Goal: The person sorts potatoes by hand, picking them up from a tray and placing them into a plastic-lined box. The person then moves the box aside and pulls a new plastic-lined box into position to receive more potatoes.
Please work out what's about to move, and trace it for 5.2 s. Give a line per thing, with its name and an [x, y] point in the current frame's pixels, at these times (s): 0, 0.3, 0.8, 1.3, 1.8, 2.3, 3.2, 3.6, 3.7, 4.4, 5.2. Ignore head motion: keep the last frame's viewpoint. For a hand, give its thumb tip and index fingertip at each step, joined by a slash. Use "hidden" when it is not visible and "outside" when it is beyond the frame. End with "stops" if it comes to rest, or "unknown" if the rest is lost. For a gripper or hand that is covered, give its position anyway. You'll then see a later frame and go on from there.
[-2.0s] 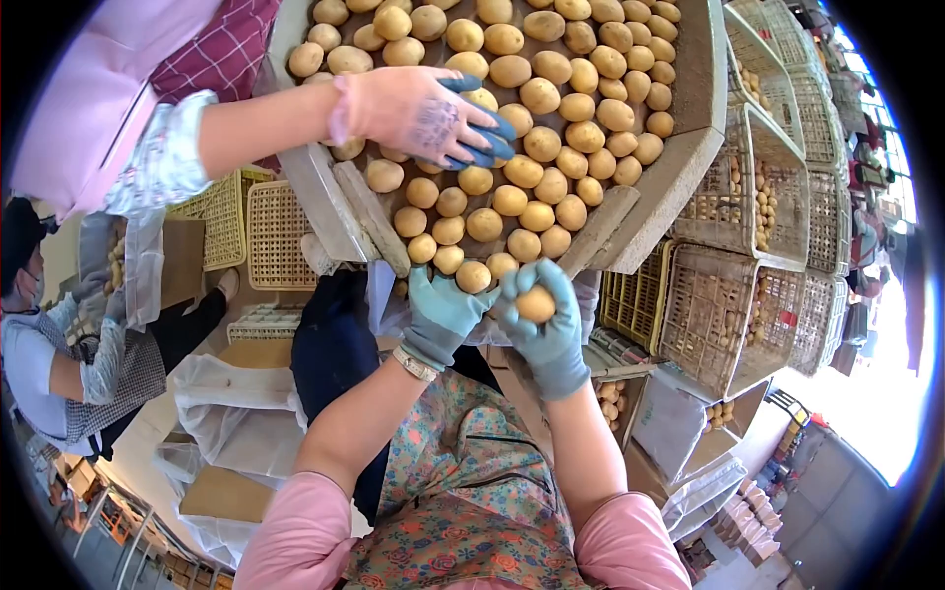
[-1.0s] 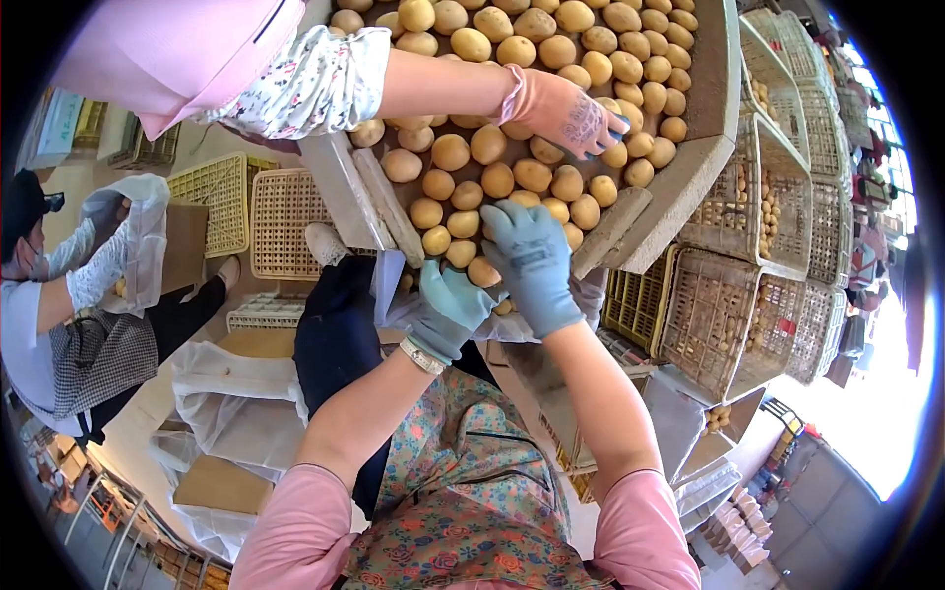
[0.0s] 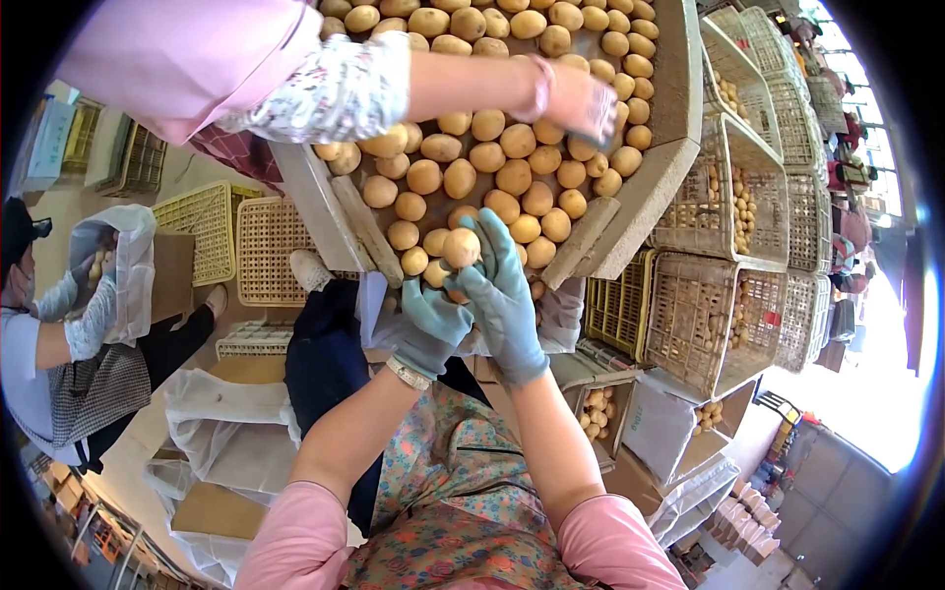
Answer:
oval yellow potato: hidden hidden hidden hidden hidden [500, 304] [479, 341] [487, 326] [490, 327] hidden hidden
left hand: [465, 286]/[466, 254] [438, 273]/[457, 246] [414, 260]/[456, 242] [450, 282]/[460, 244] [417, 269]/[451, 247] [414, 267]/[453, 252] [418, 265]/[459, 259] [490, 322]/[487, 300] [444, 285]/[467, 269] [414, 266]/[453, 245] [452, 287]/[456, 267]
right hand: [468, 268]/[477, 218] [490, 308]/[483, 275] [556, 248]/[559, 211] [526, 314]/[539, 276] [456, 295]/[458, 251] [532, 292]/[494, 275] [498, 355]/[468, 314] [486, 324]/[469, 305] [487, 318]/[472, 301] [491, 304]/[504, 272] [481, 270]/[482, 236]

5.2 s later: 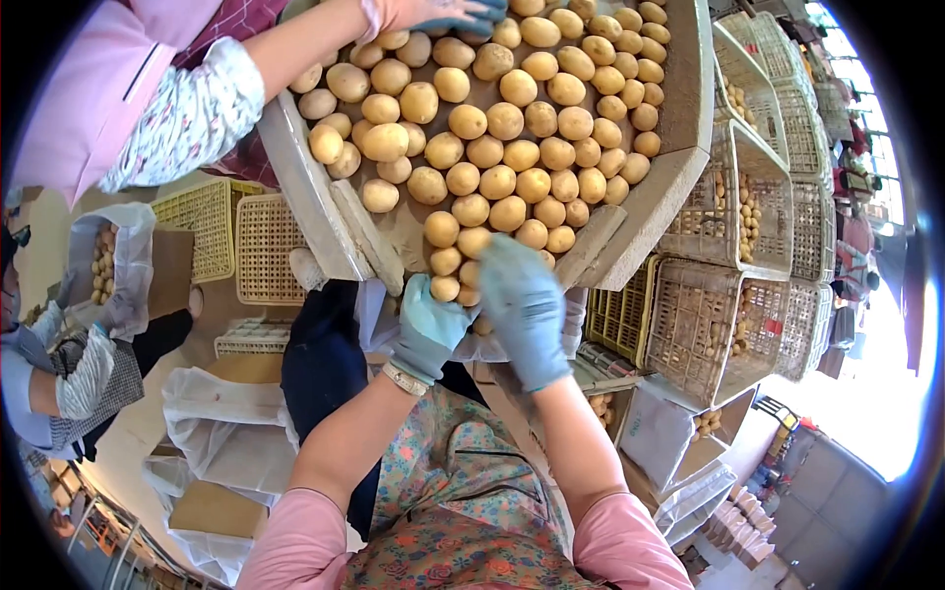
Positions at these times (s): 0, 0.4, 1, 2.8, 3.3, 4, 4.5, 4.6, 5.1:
round yellow potato: hidden hidden hidden hidden hidden [471, 247] [495, 291] [506, 307] [528, 346]
left hand: [453, 292]/[458, 272] [429, 280]/[448, 265] [464, 291]/[463, 260] [477, 298]/[481, 265] [475, 297]/[474, 253] [410, 272]/[461, 253] [470, 293]/[475, 263] [466, 291]/[479, 265] [474, 298]/[473, 274]
right hand: [484, 278]/[485, 243] [398, 256]/[416, 196] [447, 273]/[429, 234] [704, 349]/[691, 332] [441, 223]/[472, 176] [476, 267]/[468, 219] [510, 295]/[503, 258] [541, 296]/[492, 284] [554, 330]/[508, 336]

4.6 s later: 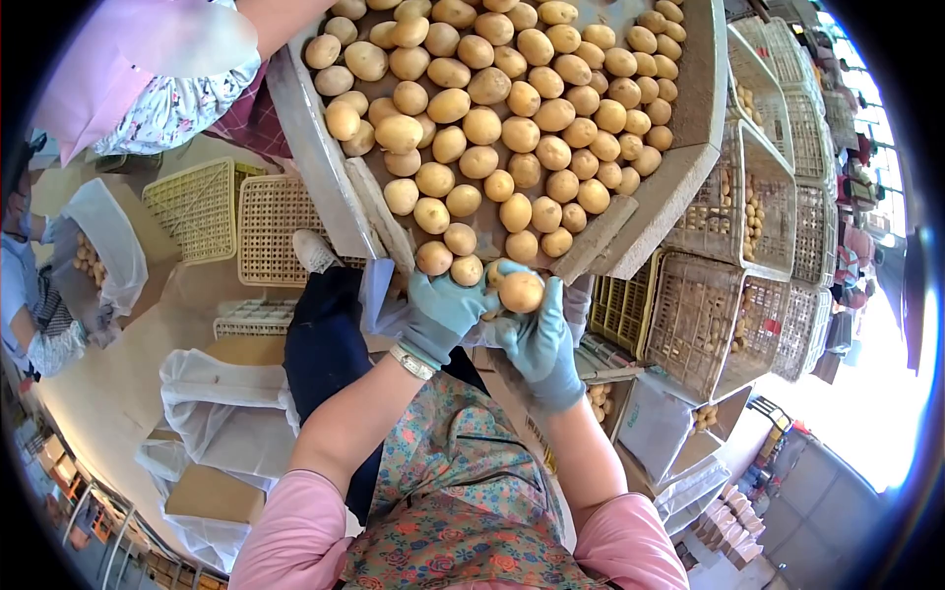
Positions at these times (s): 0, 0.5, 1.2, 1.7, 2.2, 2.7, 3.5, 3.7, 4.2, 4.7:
round yellow potato: [520, 291] [537, 332] [520, 341] [514, 353] [548, 338] [541, 338] hidden hidden hidden hidden
left hand: [478, 274]/[489, 249] [484, 282]/[483, 258] [446, 247]/[486, 237] [471, 257]/[486, 239] [507, 282]/[515, 264] [505, 284]/[505, 258] [430, 255]/[458, 232] [427, 246]/[466, 223] [426, 247]/[471, 232] [446, 268]/[467, 247]
right hand: [555, 280]/[506, 267] [562, 317]/[518, 321] [517, 370]/[519, 308] [502, 381]/[522, 303] [537, 356]/[562, 290] [533, 352]/[543, 336] [487, 268]/[485, 221] [437, 220]/[473, 174] [567, 260]/[571, 235] [505, 262]/[485, 230]

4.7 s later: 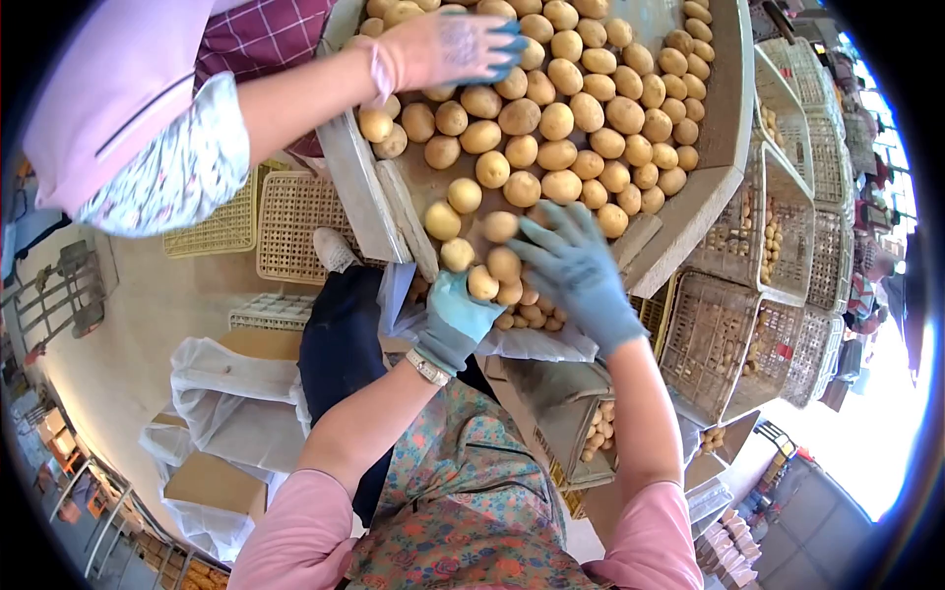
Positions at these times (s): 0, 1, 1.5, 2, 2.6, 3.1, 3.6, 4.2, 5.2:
large tan potato: hidden hidden hidden hidden [552, 300] [555, 293] [566, 315] [574, 342] hidden
left hand: [468, 276]/[490, 256] [453, 260]/[485, 246] [546, 234]/[577, 224] [546, 236]/[576, 230] [454, 191]/[491, 169] [449, 264]/[493, 248] [518, 293]/[500, 253] [525, 287]/[504, 254] [478, 267]/[500, 240]
right hand: [527, 274]/[510, 241] [584, 302]/[590, 257] [567, 295]/[571, 258] [537, 276]/[557, 245] [597, 293]/[537, 276] [592, 280]/[547, 255] [593, 287]/[563, 287] [583, 295]/[556, 315] [649, 379]/[650, 360]

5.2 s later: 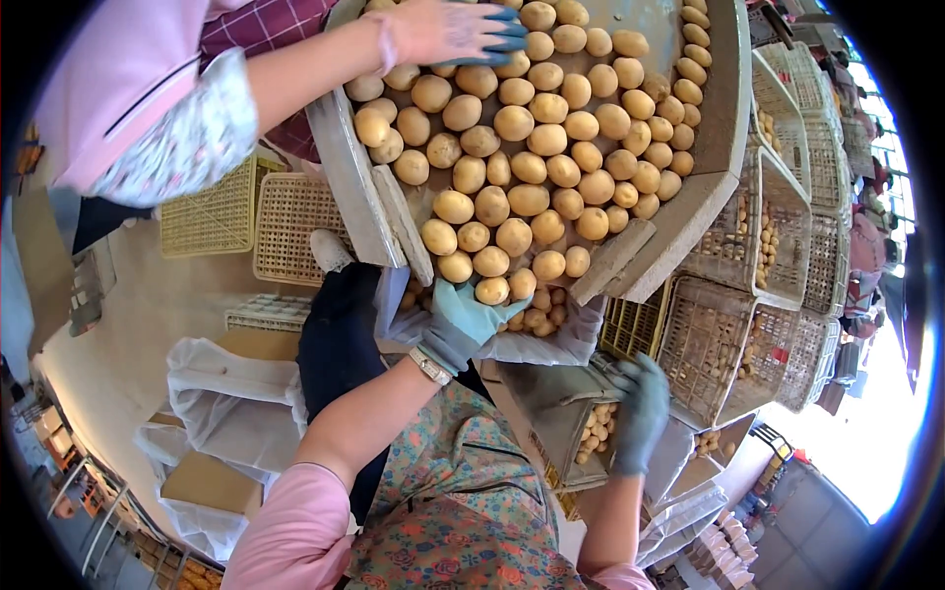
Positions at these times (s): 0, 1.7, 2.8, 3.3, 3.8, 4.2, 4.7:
oval yellow potato: hidden hidden hidden hidden [516, 333] [631, 265] hidden
left hand: [473, 272]/[495, 244] [457, 272]/[485, 274] [460, 266]/[501, 246] [444, 265]/[483, 252] [502, 310]/[498, 303] [440, 269]/[481, 254] [435, 270]/[487, 256]
right hand: [643, 383]/[644, 364] [583, 325]/[548, 307] [682, 470]/[683, 455] [498, 297]/[489, 267] [520, 358]/[499, 298] [577, 311]/[581, 283] [439, 235]/[432, 187]

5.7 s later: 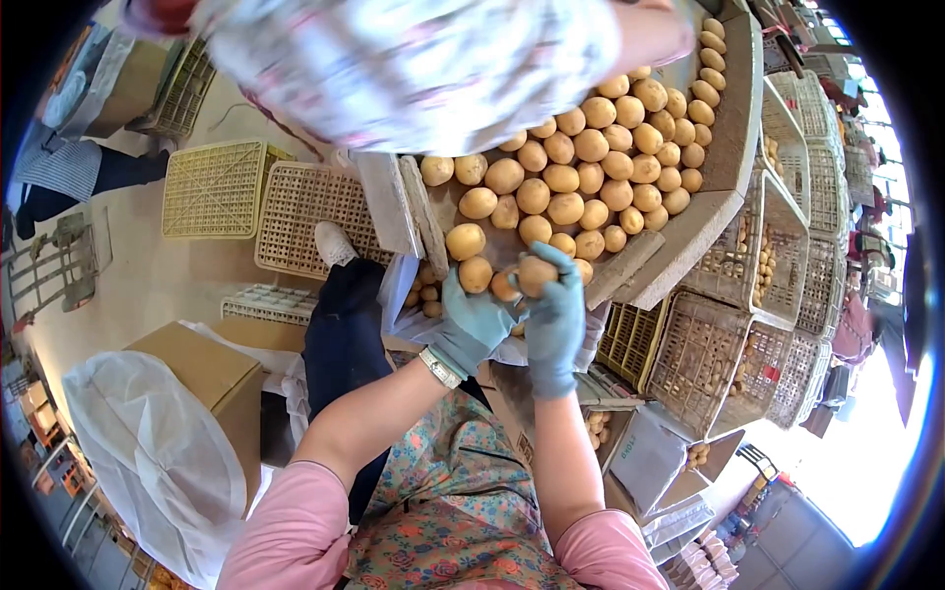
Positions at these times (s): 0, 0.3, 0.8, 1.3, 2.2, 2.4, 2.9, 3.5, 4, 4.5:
pair of yellow potatoes: hidden hidden hidden hidden hidden [528, 305] [505, 393] [572, 394] [579, 396] [568, 393]
left hand: [457, 262]/[502, 247] [454, 261]/[504, 248] [452, 260]/[498, 250] [454, 260]/[526, 265] [459, 263]/[500, 248] [448, 260]/[508, 250] [457, 258]/[513, 244] [462, 259]/[509, 242] [468, 260]/[519, 249] [478, 266]/[522, 255]
right hand: [537, 280]/[542, 252] [505, 240]/[507, 212] [489, 238]/[490, 222] [558, 323]/[517, 324] [506, 300]/[532, 267] [509, 314]/[542, 275] [529, 375]/[496, 369] [609, 387]/[572, 361] [619, 383]/[584, 353] [606, 383]/[571, 349]

